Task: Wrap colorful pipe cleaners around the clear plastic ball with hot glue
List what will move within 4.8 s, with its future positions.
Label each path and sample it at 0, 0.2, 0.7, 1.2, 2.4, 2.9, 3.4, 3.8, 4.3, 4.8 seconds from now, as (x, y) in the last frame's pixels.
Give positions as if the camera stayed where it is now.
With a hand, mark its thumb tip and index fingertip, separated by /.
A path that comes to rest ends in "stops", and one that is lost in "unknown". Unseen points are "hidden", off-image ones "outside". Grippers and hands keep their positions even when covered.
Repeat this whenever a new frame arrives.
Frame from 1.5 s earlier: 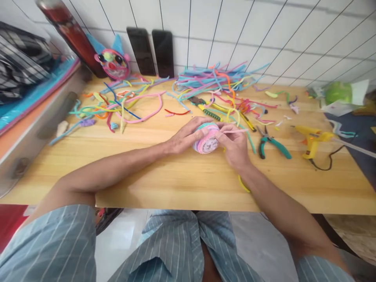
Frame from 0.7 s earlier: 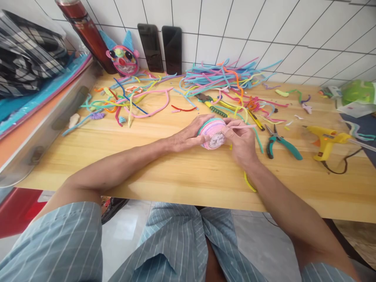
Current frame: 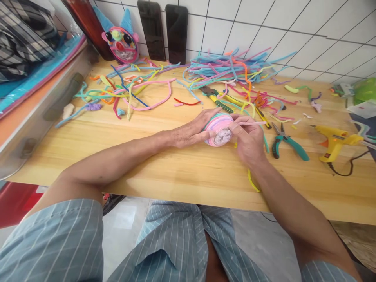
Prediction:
ball wrapped in pink and teal pipe cleaners: (219, 129) (219, 130) (218, 128) (219, 128) (218, 127) (217, 127) (217, 127) (215, 124) stops
left hand: (212, 138)/(224, 108) (213, 139)/(226, 112) (213, 135)/(223, 111) (213, 135)/(223, 110) (213, 143)/(222, 110) (214, 142)/(221, 110) (214, 143)/(221, 111) (213, 140)/(218, 108) (211, 138)/(217, 105) (211, 139)/(217, 105)
right hand: (227, 124)/(232, 125) (228, 125)/(233, 125) (227, 126)/(231, 119) (211, 139)/(226, 115) (213, 138)/(226, 118) (219, 141)/(222, 127) (218, 139)/(218, 124) (216, 138)/(218, 118) (212, 138)/(219, 116) (212, 139)/(217, 116)

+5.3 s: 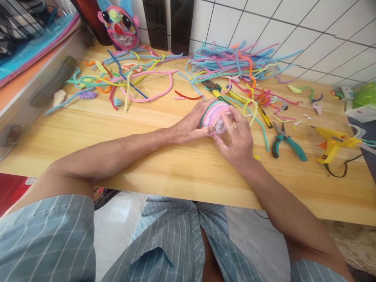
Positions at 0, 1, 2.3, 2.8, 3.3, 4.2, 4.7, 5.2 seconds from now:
right hand: (213, 134)/(219, 111) (214, 135)/(225, 112) (215, 136)/(228, 112) (214, 133)/(226, 111) (214, 133)/(224, 112) (213, 133)/(224, 111) (215, 133)/(222, 114) (214, 133)/(222, 115)

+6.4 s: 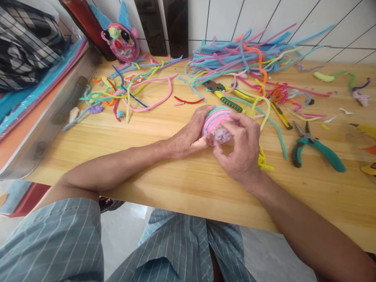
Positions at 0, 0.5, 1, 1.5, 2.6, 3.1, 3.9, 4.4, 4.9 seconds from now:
left hand: (212, 144)/(219, 108) (212, 145)/(218, 108) (212, 144)/(216, 108) (210, 144)/(217, 108) (214, 144)/(217, 109) (213, 147)/(218, 108) (214, 147)/(219, 108) (214, 130)/(213, 111) (213, 131)/(214, 110)

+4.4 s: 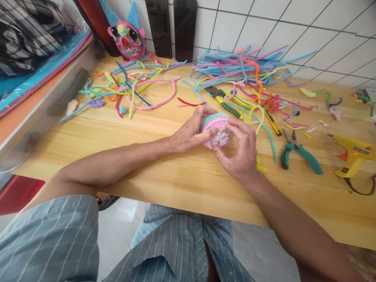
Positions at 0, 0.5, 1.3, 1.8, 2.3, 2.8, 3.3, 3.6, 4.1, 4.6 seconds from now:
ball wrapped in pink and teal pipe cleaners: (216, 131) (215, 129) (214, 128) (206, 128) (212, 129) (212, 129) (216, 129) (215, 127) (214, 126) (218, 126)
left hand: (217, 132)/(216, 114) (215, 133)/(217, 114) (210, 129)/(217, 114) (208, 117)/(204, 111) (210, 122)/(209, 111) (214, 125)/(213, 113) (216, 134)/(219, 114) (214, 135)/(217, 112) (214, 130)/(210, 109) (218, 129)/(217, 110)
right hand: (214, 144)/(225, 123) (218, 146)/(226, 121) (214, 145)/(224, 120) (210, 141)/(210, 119) (215, 143)/(223, 119) (215, 143)/(221, 121) (218, 146)/(227, 121) (217, 145)/(226, 119) (337, 144)/(327, 146) (339, 145)/(354, 158)

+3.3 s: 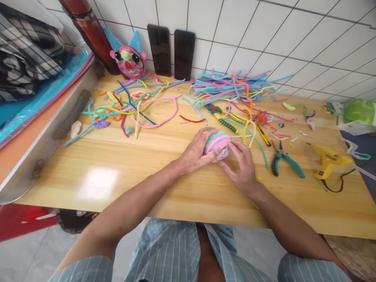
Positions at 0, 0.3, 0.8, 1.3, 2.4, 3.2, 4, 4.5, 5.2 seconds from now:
yellow hot glue gun: (328, 159) (328, 159) (328, 159) (330, 158) (261, 152) (258, 152) stops
left hand: (219, 152)/(219, 134) (217, 153)/(218, 132) (216, 147)/(210, 127) (219, 147)/(216, 128) stops
right hand: (219, 161)/(228, 142) (218, 160)/(226, 139) (312, 157)/(306, 157) (314, 155)/(325, 165) (250, 158)/(248, 152) (246, 158)/(246, 155) (245, 159)/(245, 158) (243, 160)/(245, 160) (243, 159)/(243, 157)

